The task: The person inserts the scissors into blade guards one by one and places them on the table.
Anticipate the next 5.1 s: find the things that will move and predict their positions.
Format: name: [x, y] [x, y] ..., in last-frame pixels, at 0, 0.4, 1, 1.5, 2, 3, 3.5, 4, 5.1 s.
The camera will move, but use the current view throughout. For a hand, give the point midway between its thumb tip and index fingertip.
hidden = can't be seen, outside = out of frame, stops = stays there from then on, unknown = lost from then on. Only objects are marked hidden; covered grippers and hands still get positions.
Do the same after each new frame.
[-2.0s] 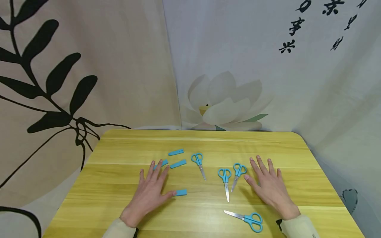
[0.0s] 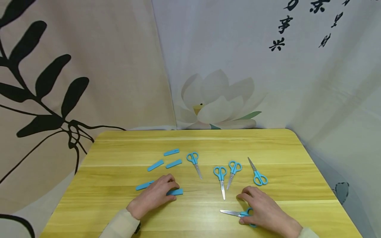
blue-handled scissors: [240, 214] [242, 210] [242, 200] [232, 188] [224, 175] [211, 177] [210, 176] [208, 175] [205, 175]
blue blade guard: [176, 192] [175, 192] [176, 191] [177, 188] [180, 179] [185, 177] [186, 175] [189, 175] [190, 175]
left hand: [175, 193] [175, 193] [173, 191] [172, 188] [177, 179] [182, 178] [184, 176] stops
right hand: [233, 209] [236, 212] [237, 201] [227, 190] [221, 177] [210, 178] [207, 177] [204, 175] [200, 175]

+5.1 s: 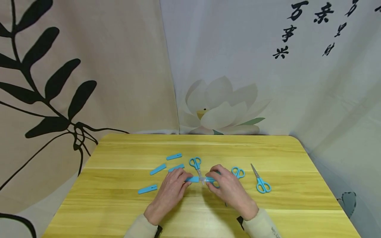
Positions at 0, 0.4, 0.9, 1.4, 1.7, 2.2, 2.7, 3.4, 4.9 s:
blue-handled scissors: [208, 180] [207, 179] [206, 180] [205, 180] [205, 180] [206, 181] [205, 182] [204, 183] [203, 188]
right hand: [203, 180] [202, 180] [201, 180] [201, 180] [201, 180] [201, 181] [200, 182] [198, 183] [196, 188]

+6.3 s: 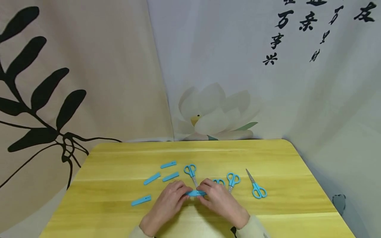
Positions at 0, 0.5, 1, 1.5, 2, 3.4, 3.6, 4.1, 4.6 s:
blue-handled scissors: [201, 194] [201, 192] [203, 190] [204, 188] [203, 189] [216, 161] stops
blue blade guard: [192, 194] [193, 192] [194, 190] [192, 188] [192, 189] [206, 162] stops
left hand: [188, 194] [188, 193] [189, 191] [187, 190] [187, 189] [153, 183] [148, 185] [142, 190] [143, 194]
right hand: [193, 194] [194, 192] [194, 191] [197, 189] [196, 190] [211, 162] [211, 160] [209, 161] [217, 159]

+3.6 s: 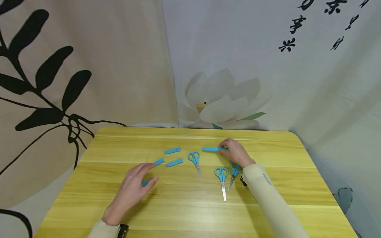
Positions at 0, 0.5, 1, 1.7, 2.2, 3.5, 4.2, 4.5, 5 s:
blue-handled scissors: [260, 179] [260, 179] [260, 179] [260, 179] [260, 179] [260, 174] [261, 171] [256, 168] [245, 166]
blue blade guard: [146, 183] [146, 183] [146, 183] [147, 184] [148, 185] [160, 185] [164, 181] [167, 178] [174, 175]
left hand: [153, 171] [147, 176] [147, 180] [147, 184] [148, 185] [159, 186] [162, 182] [165, 178] [172, 175]
right hand: [215, 150] [214, 150] [221, 149] [241, 157] [249, 160] [254, 174] [256, 172] [251, 168] [239, 167]

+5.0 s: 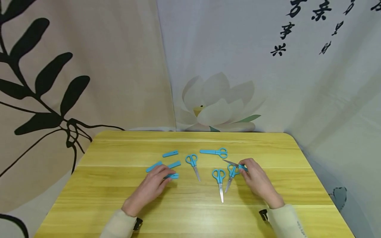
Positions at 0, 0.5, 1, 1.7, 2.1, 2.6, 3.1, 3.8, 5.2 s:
blue-handled scissors: [240, 166] [230, 168] [219, 171] [212, 175] [211, 175] [209, 175] [207, 174] [205, 174] [201, 176]
blue blade guard: [171, 177] [177, 174] [181, 174] [183, 174] [184, 175] [184, 174] [185, 174] [189, 173] [187, 175]
left hand: [170, 177] [176, 174] [180, 175] [182, 175] [184, 176] stops
right hand: [236, 168] [225, 168] [215, 173] [208, 177] [207, 177] [205, 177] [202, 174] [201, 174] [196, 176]

